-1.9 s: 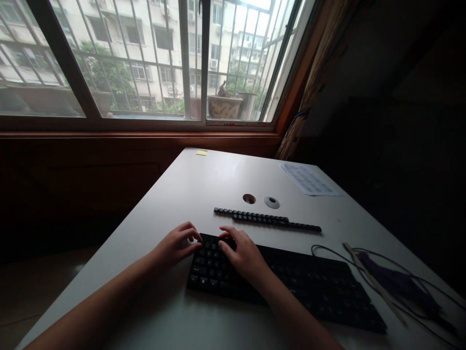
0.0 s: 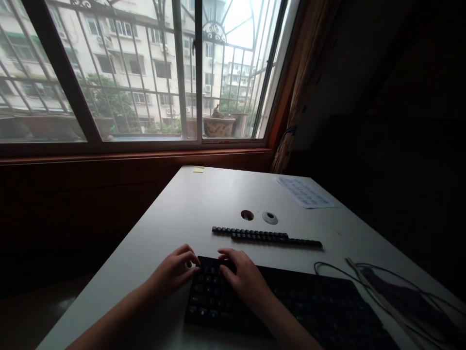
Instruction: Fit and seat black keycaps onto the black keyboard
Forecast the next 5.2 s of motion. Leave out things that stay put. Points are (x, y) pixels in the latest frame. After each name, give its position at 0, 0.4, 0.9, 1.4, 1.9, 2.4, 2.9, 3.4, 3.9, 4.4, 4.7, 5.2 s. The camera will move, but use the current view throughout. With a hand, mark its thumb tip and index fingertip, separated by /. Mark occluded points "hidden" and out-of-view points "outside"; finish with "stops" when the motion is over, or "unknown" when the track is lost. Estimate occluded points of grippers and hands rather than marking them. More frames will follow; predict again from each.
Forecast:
black keycap: (233, 236) (233, 236) (233, 236) (233, 237) (237, 245) (236, 252) (224, 268) (225, 270) (226, 272) (228, 270) hidden hidden
right hand: (226, 267)/(218, 253) (234, 257)/(224, 250) (243, 252)/(233, 233) (242, 254)/(231, 235) (245, 251)/(234, 236) (239, 252)/(233, 252) (228, 272)/(225, 269) (230, 274)/(230, 274) (232, 274)/(230, 277) (231, 265)/(226, 255) (228, 271)/(223, 255) (230, 267)/(224, 252)

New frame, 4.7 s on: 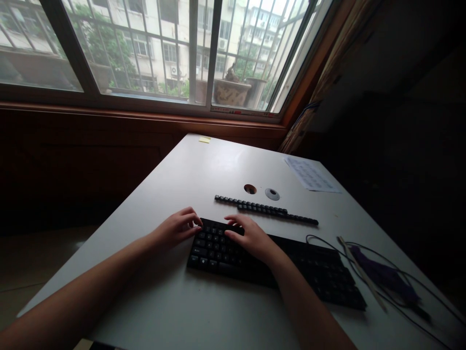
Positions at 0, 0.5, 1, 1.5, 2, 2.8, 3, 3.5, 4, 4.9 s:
black keycap: (240, 207) (240, 207) (240, 207) (240, 207) (240, 207) (239, 215) (238, 215) (242, 219) (232, 227) (233, 235)
right hand: (227, 233)/(224, 220) (229, 230)/(225, 217) (229, 230)/(225, 216) (231, 227)/(225, 216) (233, 226)/(226, 215) (247, 216)/(240, 204) (242, 219)/(234, 211) (243, 221)/(238, 219) (235, 230)/(230, 226) (241, 239)/(232, 238)

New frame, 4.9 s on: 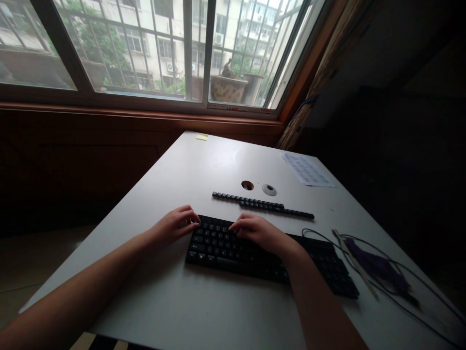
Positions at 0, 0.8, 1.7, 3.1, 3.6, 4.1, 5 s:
right hand: (238, 234)/(230, 233) (233, 234)/(232, 232) (233, 233)/(232, 232) (232, 231)/(228, 213) (232, 229)/(228, 210) (232, 230)/(228, 212) (251, 213)/(244, 203)

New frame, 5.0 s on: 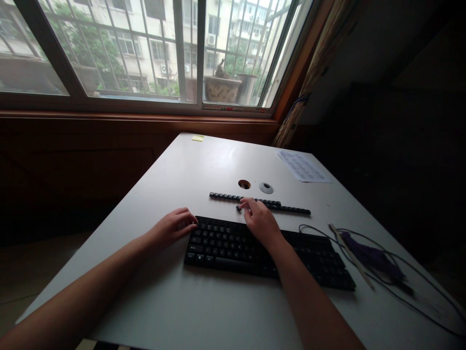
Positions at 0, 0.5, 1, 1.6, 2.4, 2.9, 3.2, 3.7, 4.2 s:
black keycap: (239, 208) (239, 215) (238, 218) (239, 218) (236, 223) (233, 230) (235, 225) hidden hidden
right hand: (248, 212)/(240, 203) (242, 215)/(237, 209) (240, 218)/(237, 219) (243, 216)/(240, 214) (238, 224)/(238, 222) (236, 233)/(233, 233) (238, 225)/(235, 225) (235, 231)/(230, 217) (235, 232)/(229, 213)

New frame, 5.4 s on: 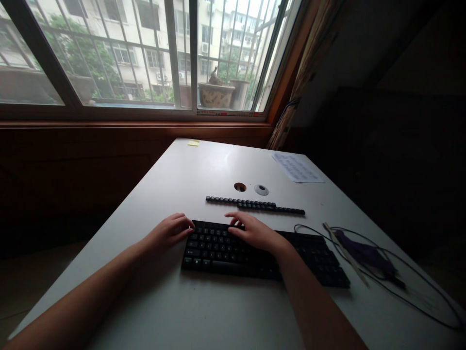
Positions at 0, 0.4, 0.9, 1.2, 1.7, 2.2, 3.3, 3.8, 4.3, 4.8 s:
black keycap: (240, 206) (240, 206) (240, 206) (240, 214) (240, 215) (238, 228) (237, 233) (236, 234) (236, 230) (235, 230)
right hand: (231, 230)/(225, 216) (234, 227)/(226, 216) (246, 215)/(240, 203) (246, 211)/(241, 208) (244, 217)/(237, 215) (240, 231)/(239, 229) (239, 237)/(241, 235) (239, 238)/(241, 236) (236, 233)/(233, 229) (235, 233)/(234, 229)

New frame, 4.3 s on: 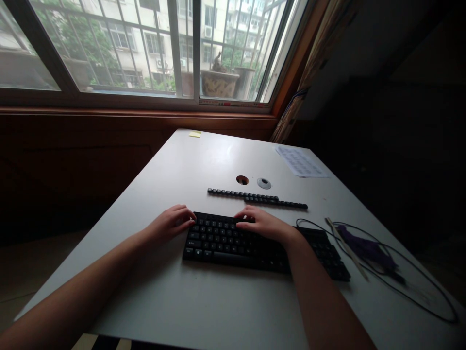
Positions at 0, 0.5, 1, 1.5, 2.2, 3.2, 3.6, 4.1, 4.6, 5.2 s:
left hand: (192, 222)/(195, 222) (193, 222)/(194, 222) (193, 222)/(194, 222) (193, 222)/(195, 222) (193, 222)/(194, 222) (193, 222)/(194, 222) (193, 222)/(194, 222) (193, 222)/(194, 221) (193, 222)/(195, 222) (200, 256)/(212, 227)
right hand: (238, 226)/(235, 221) (237, 226)/(236, 221) (238, 227)/(235, 220) (240, 222)/(236, 217) (239, 226)/(235, 215) (239, 225)/(234, 214) (239, 224)/(234, 214) (239, 224)/(234, 214) (238, 226)/(233, 215) (240, 217)/(235, 213)

